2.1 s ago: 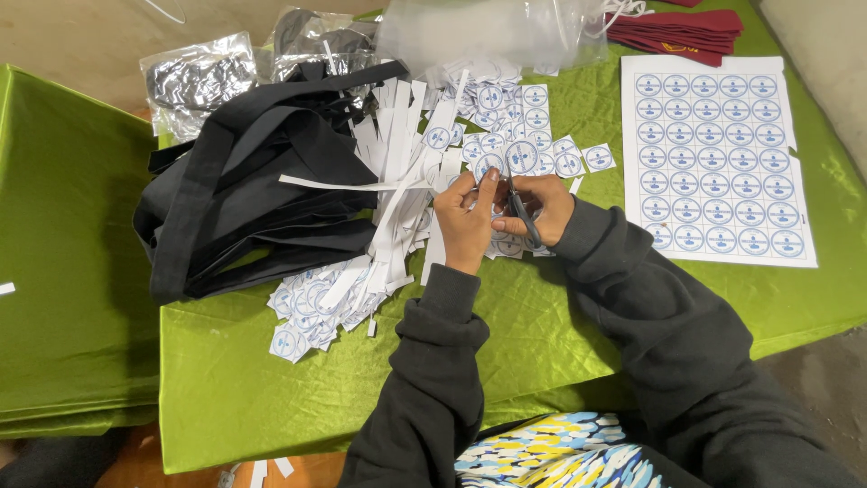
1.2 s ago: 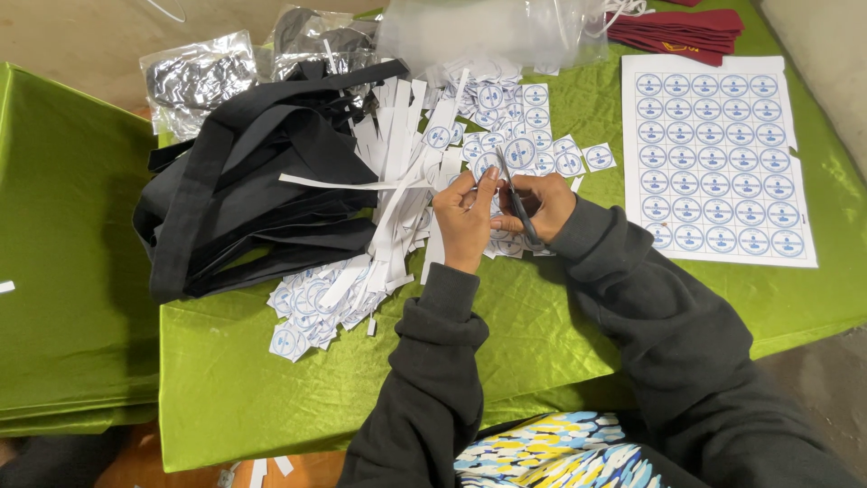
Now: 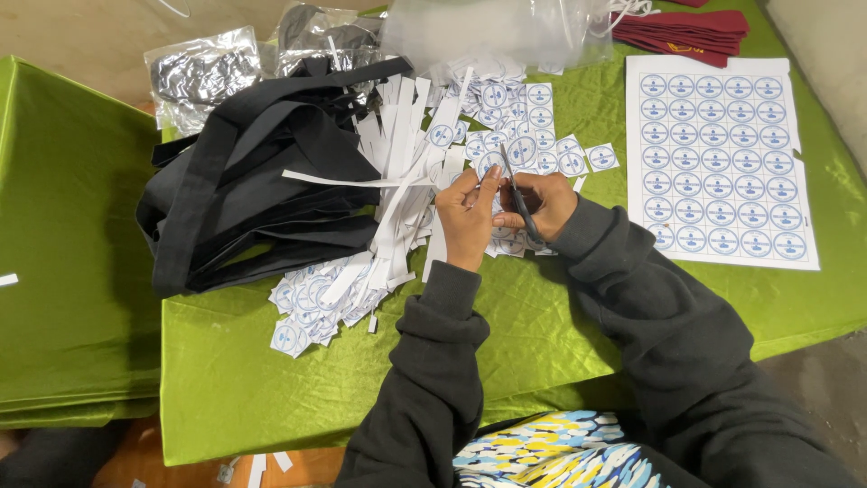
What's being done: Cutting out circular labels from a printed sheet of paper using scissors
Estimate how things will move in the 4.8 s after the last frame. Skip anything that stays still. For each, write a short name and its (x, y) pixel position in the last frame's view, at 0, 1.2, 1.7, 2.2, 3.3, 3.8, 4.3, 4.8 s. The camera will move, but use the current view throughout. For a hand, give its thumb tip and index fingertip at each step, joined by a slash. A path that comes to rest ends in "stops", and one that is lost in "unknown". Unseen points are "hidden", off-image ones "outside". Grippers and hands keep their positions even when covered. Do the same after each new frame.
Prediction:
black-handled scissors: (518, 198) (556, 78) (562, 50) (691, 1) (524, 207) stops
short piece of blue-printed labels: (492, 167) (474, 181) (461, 176) (460, 186) hidden hidden hidden hidden
long strip of blue-printed labels: (543, 138) (543, 138) (538, 132) (457, 111) (428, 187) (449, 193) stops
left hand: (490, 174)/(494, 188) (467, 166)/(459, 194) (468, 165)/(465, 192) (554, 219)/(540, 187) (478, 174)/(482, 173) (509, 183)/(493, 173) stops
right hand: (494, 217)/(503, 201) (544, 109)/(556, 93) (571, 68)/(566, 63) (635, 23)/outside (503, 229)/(502, 198) (496, 231)/(500, 203) stops

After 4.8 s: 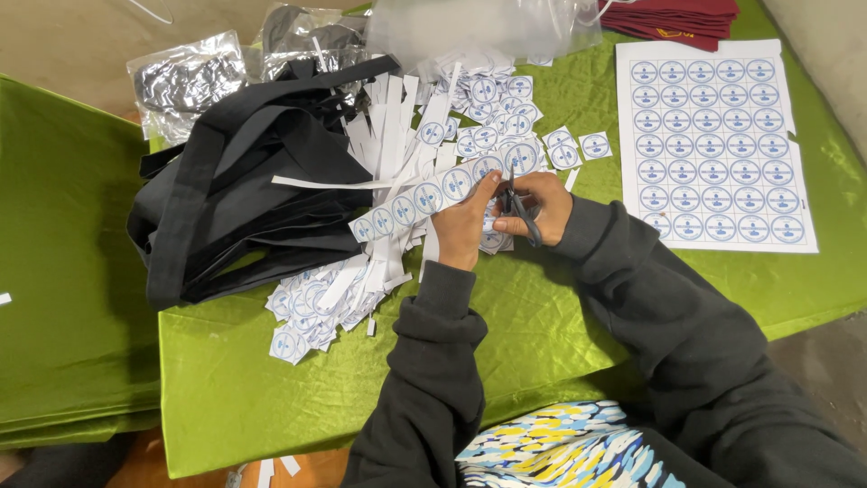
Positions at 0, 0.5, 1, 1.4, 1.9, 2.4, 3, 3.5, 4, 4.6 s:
black-handled scissors: (515, 202) (515, 202) (514, 200) (513, 197) (512, 199) (533, 181) (517, 189) (511, 202) stops
long strip of blue-printed labels: (442, 191) (441, 191) (441, 192) (441, 192) (440, 193) (431, 198) (408, 194) (436, 191) stops
left hand: (505, 181)/(484, 170) (504, 178)/(481, 168) (504, 179)/(483, 170) (501, 179)/(484, 173) (502, 174)/(484, 170) (508, 186)/(487, 177) (458, 159)/(455, 159) (494, 169)/(472, 160) (497, 168)/(481, 162) (497, 170)/(479, 161)
right hand: (489, 224)/(494, 202) (489, 225)/(495, 203) (490, 225)/(502, 207) (490, 226)/(504, 208) (491, 227)/(505, 207) (499, 197)/(511, 186) (492, 209)/(497, 192) (485, 224)/(492, 206) stops

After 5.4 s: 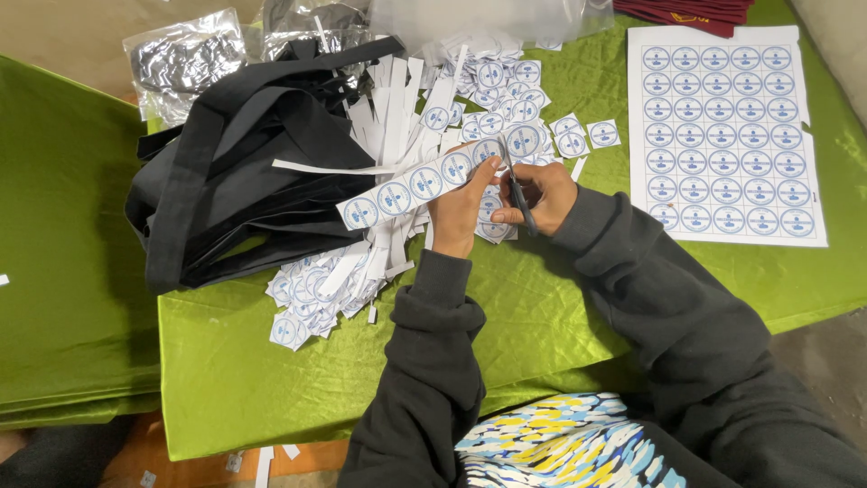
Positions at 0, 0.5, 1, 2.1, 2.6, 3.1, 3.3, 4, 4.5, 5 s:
black-handled scissors: (516, 188) (516, 188) (516, 187) (517, 186) (519, 188) (567, 142) (564, 149) (525, 185) stops
long strip of blue-printed labels: (440, 176) (441, 176) (441, 176) (443, 176) (429, 182) (444, 182) (445, 181) (431, 161) (459, 162) (462, 163)
left hand: (501, 158)/(490, 152) (497, 164)/(486, 155) (500, 165)/(485, 155) (502, 160)/(491, 153) (501, 162)/(494, 156) (519, 169)/(506, 161) (517, 170)/(502, 166) (474, 147)/(474, 152) (506, 159)/(495, 159) (509, 163)/(488, 148)
right hand: (492, 216)/(505, 196) (493, 215)/(507, 195) (493, 212)/(507, 193) (495, 211)/(509, 192) (496, 209)/(510, 192) (529, 158)/(542, 152) (525, 161)/(540, 153) (497, 204)/(502, 186) stops

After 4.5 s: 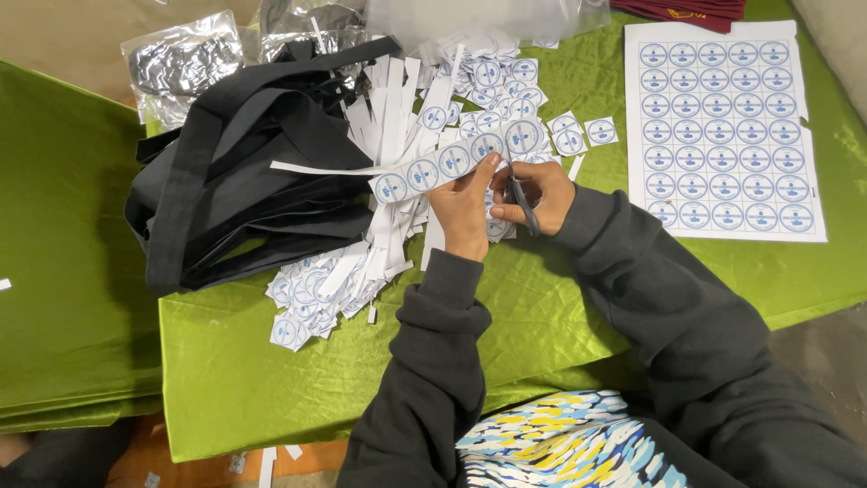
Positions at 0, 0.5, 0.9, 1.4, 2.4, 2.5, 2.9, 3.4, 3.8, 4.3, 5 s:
black-handled scissors: (516, 187) (519, 187) (519, 188) (518, 184) (518, 182) (518, 183) (539, 159) (560, 145) (517, 194) (523, 189) (524, 188)
long strip of blue-printed labels: (455, 161) (458, 163) (459, 162) (458, 161) (444, 167) (444, 167) (448, 165) (458, 156) (459, 155) (484, 156) (486, 155)
left hand: (502, 158)/(491, 158) (505, 162)/(484, 147) (507, 159)/(485, 145) (509, 161)/(487, 147) (509, 162)/(495, 155) (509, 162)/(496, 155) (513, 167)/(499, 160) (469, 154)/(460, 153) (479, 151)/(457, 144) (501, 165)/(472, 146) (506, 161)/(474, 136)
right hand: (488, 209)/(493, 188) (491, 209)/(499, 187) (491, 209)/(498, 185) (494, 208)/(508, 191) (494, 209)/(511, 192) (494, 210)/(512, 195) (503, 176)/(518, 169) (524, 158)/(533, 147) (488, 215)/(491, 190) (495, 209)/(501, 181) (496, 206)/(503, 180)

